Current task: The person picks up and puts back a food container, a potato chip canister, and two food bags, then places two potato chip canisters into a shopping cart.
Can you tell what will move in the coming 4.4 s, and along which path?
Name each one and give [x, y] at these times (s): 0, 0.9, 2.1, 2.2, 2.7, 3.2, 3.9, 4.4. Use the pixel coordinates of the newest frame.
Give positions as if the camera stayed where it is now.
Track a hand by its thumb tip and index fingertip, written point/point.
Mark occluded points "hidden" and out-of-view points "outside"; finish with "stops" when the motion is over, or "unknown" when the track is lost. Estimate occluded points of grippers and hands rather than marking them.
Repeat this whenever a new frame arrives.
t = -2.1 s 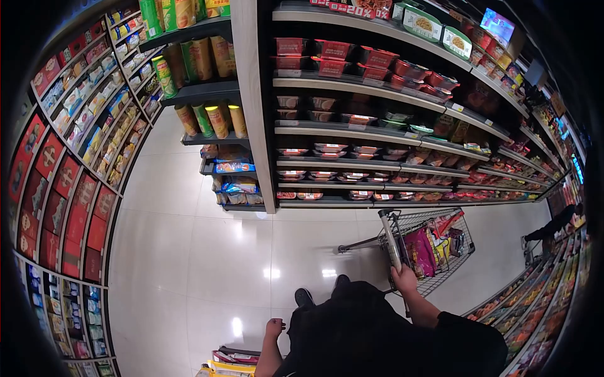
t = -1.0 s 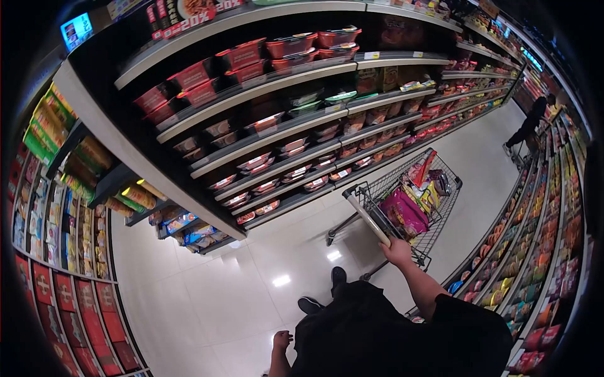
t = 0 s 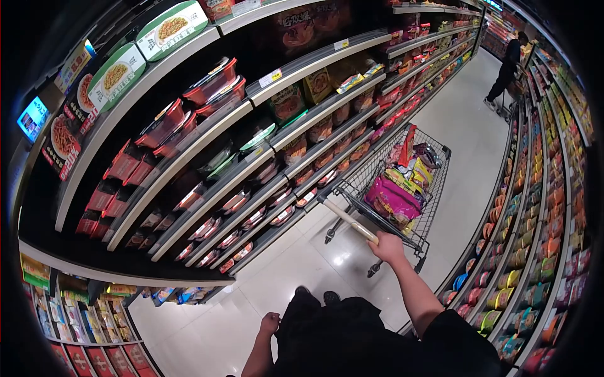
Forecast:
wire shopping cart with groceries: [399, 188] [406, 152] [410, 116] stops
yellow food bag: [317, 86] hidden [342, 85] [350, 86] [361, 105] [361, 101] stops
left hand: [277, 315]/[278, 316] [281, 236]/[285, 237] [304, 193]/[305, 193] [313, 155]/[312, 155] [338, 107]/[336, 108] [336, 108]/[331, 108] [341, 106]/[335, 104] [337, 108]/[334, 109]
right hand: [369, 242]/[380, 241] [381, 178]/[391, 180] [353, 72]/[345, 77] [365, 76]/[357, 79] [379, 100]/[368, 100] [370, 91]/[360, 92] [364, 94]/[355, 95] [373, 91]/[364, 93]

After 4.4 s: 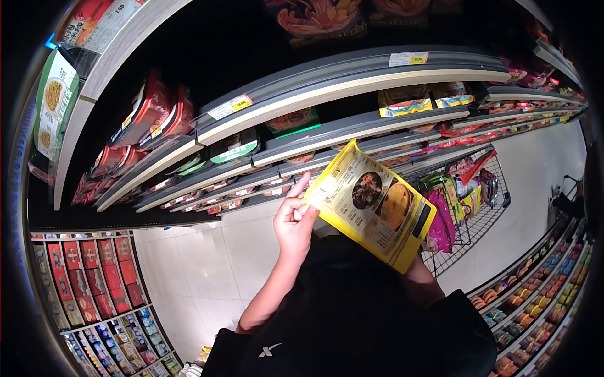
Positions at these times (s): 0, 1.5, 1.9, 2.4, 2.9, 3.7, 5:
yellow food bag: [372, 205] [364, 232] [363, 235] [361, 236] [357, 241] [320, 240] [342, 255]
left hand: [316, 204]/[311, 204] [336, 225]/[340, 209] [325, 216]/[330, 215] [323, 215]/[323, 210] [326, 207]/[334, 206] [305, 212]/[311, 210] [323, 210]/[330, 216]
right hand: [396, 208]/[383, 197] [367, 202]/[355, 194] [355, 197]/[350, 195] [353, 200]/[348, 180] [356, 191]/[352, 192] [324, 201]/[327, 189] [352, 206]/[345, 200]

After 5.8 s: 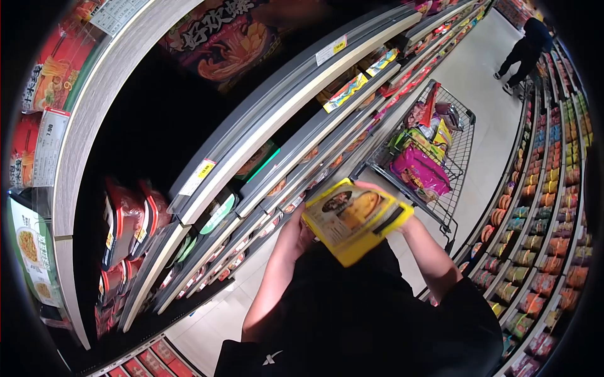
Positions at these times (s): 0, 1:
yellow food bag: [355, 219] [318, 118]
left hand: [302, 205]/[316, 207] [288, 148]/[278, 138]
right hand: [370, 206]/[356, 186] [325, 121]/[319, 105]

